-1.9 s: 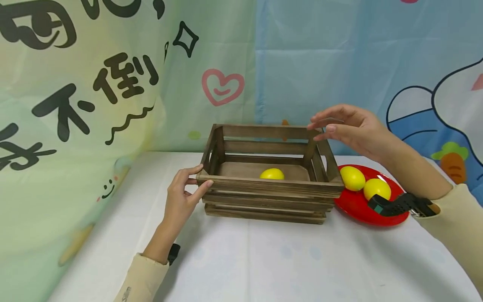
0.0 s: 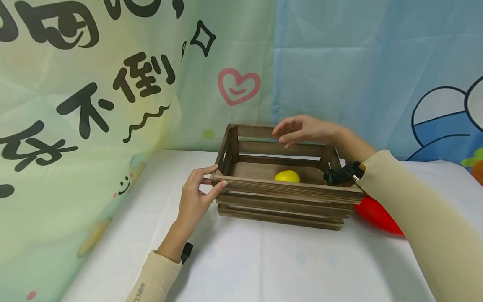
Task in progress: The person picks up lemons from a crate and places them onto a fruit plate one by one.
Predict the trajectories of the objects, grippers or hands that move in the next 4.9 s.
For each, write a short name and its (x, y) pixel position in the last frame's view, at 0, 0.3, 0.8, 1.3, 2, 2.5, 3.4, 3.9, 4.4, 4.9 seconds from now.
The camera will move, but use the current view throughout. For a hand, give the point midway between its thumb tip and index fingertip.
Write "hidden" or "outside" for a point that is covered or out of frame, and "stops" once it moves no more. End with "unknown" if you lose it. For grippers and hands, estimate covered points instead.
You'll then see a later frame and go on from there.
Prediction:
yellow lemon: (287, 178) (287, 178) (287, 178) (287, 178) (288, 178) (291, 179) (286, 170) (284, 161) (280, 145) (290, 147)
right hand: (285, 137) (287, 153) (290, 164) (286, 165) (292, 179) (294, 182) (290, 177) (288, 165) (281, 150) (289, 154)

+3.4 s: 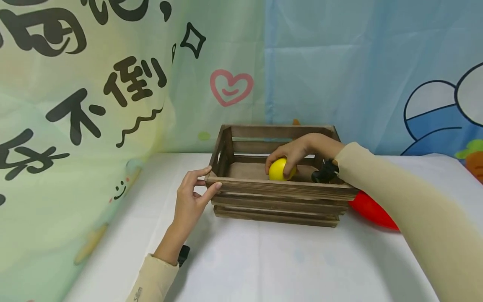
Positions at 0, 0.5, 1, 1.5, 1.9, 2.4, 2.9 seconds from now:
yellow lemon: (280, 169) (278, 160) (272, 145) (281, 146) (296, 158) (335, 155) (382, 162)
right hand: (285, 176) (282, 164) (274, 149) (281, 153) (294, 164) (328, 157) (377, 158)

